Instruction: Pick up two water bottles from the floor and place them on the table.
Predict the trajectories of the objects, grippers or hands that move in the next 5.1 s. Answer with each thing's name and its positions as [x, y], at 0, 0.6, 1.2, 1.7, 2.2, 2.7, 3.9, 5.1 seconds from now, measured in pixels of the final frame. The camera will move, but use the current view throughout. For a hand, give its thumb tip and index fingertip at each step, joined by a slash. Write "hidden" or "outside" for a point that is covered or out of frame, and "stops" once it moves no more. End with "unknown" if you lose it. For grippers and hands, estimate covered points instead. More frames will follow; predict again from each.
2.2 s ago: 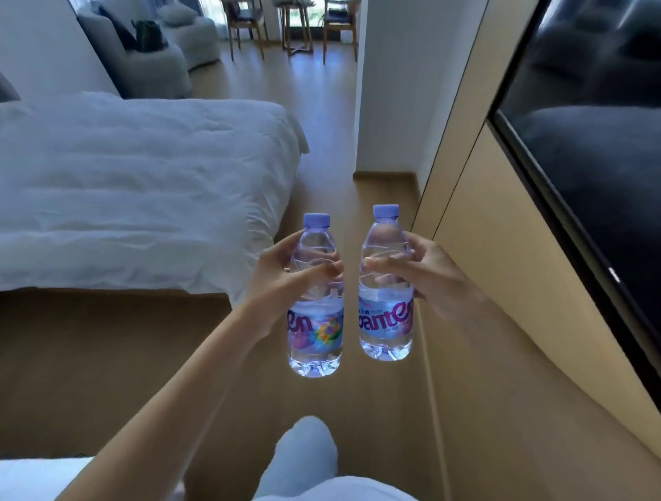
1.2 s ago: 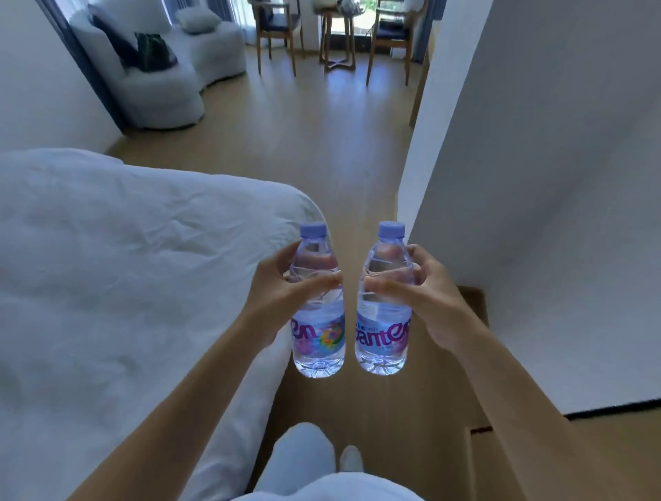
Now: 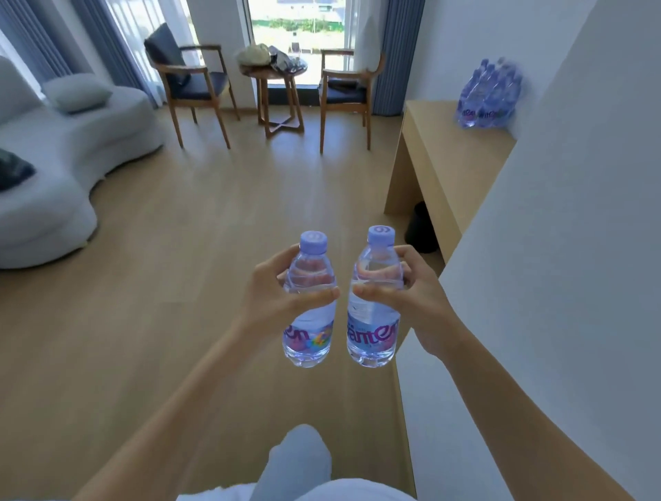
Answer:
clear water bottle with purple cap: [310, 302] [363, 99] [443, 52] [469, 62] [464, 66] [460, 67] [435, 60] hidden
clear water bottle with purple cap: [375, 299] [391, 103] [460, 59] [483, 59] [473, 73] [470, 75] [448, 65] hidden
left hand: [338, 294]/[322, 257] [375, 117]/[375, 95] [450, 78]/[452, 67] [467, 93]/[471, 86] [460, 97]/[466, 85] [458, 96]/[463, 84] [411, 127]/[431, 130] outside
right hand: [356, 288]/[373, 259] [382, 106]/[399, 105] [453, 77]/[469, 75] [474, 85]/[489, 91] [460, 103]/[476, 97] [458, 107]/[476, 96] [408, 136]/[423, 145] outside

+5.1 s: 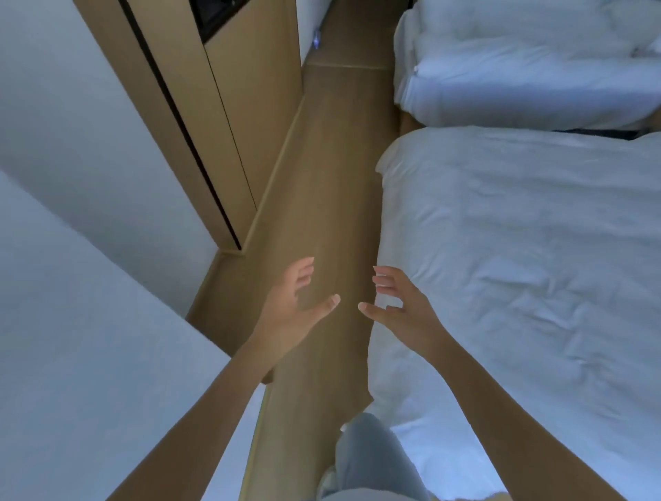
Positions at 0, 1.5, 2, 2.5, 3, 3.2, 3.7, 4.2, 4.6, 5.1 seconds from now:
left hand: [340, 295]/[315, 255] outside outside outside outside outside outside outside outside [320, 18]/[314, 20]
right hand: [358, 303]/[372, 267] outside outside outside outside outside outside outside outside [321, 17]/[316, 18]

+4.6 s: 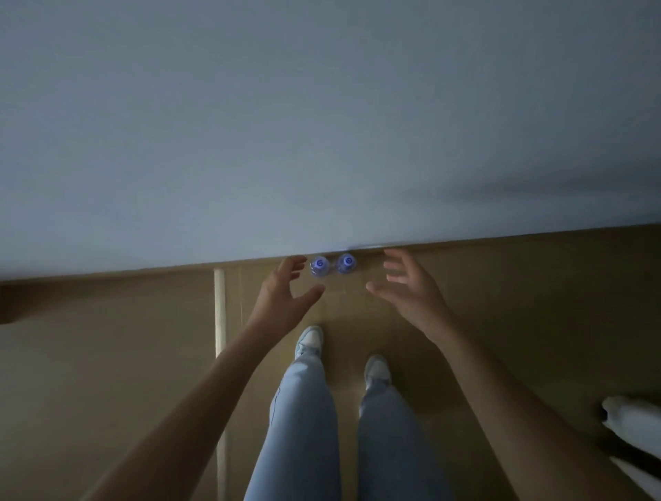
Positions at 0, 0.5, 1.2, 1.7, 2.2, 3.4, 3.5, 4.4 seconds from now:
clear water bottle with purple cap: [320, 267] [320, 267] [319, 266] [304, 267] [211, 348] hidden hidden hidden
clear water bottle with purple cap: [346, 263] [346, 263] [344, 264] [338, 265] [263, 305] hidden hidden hidden
left hand: [322, 286]/[307, 259] [326, 273]/[313, 253] [327, 274]/[319, 258] [313, 274]/[296, 260] [214, 359]/[185, 328] unknown
right hand: [366, 281]/[382, 249] [352, 271]/[360, 250] [342, 278]/[342, 260] [332, 277]/[337, 259] [246, 333]/[238, 284] unknown

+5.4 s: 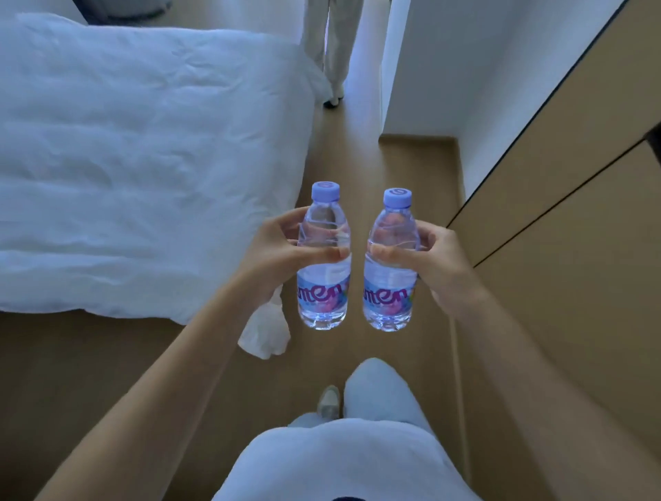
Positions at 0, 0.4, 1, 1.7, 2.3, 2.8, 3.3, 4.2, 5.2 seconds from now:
clear water bottle with purple cap: [324, 258] [342, 96] outside outside outside outside outside outside outside
clear water bottle with purple cap: [391, 261] [388, 89] outside outside outside outside outside outside outside
left hand: [344, 254]/[339, 221] [358, 72]/[354, 55] outside outside outside outside outside outside outside
right hand: [373, 254]/[378, 238] [376, 77]/[379, 71] outside outside outside outside outside outside outside

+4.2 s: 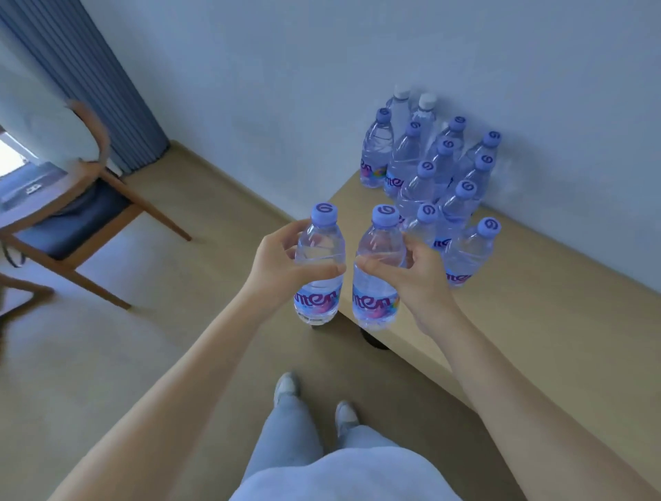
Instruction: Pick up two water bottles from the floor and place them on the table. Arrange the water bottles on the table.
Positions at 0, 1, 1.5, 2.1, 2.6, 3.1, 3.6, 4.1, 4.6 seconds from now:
clear water bottle with purple cap: [468, 254] [468, 254] [468, 254] [468, 254] [468, 254] [466, 251] [540, 279] outside outside
clear water bottle with purple cap: [319, 265] [340, 189] stops
clear water bottle with purple cap: [378, 269] [375, 199] stops
left hand: [339, 267]/[334, 232] [345, 195]/[344, 166] [346, 196]/[347, 168] [336, 194]/[321, 157] [412, 289]/[404, 252] [459, 288]/[446, 250] [512, 332]/[510, 284] outside/[649, 337] outside
right hand: [361, 263]/[371, 247] [358, 191]/[383, 183] [356, 195]/[383, 186] [357, 219]/[395, 197] [441, 272]/[473, 258] [447, 248]/[477, 234] [542, 266]/[564, 260] outside outside

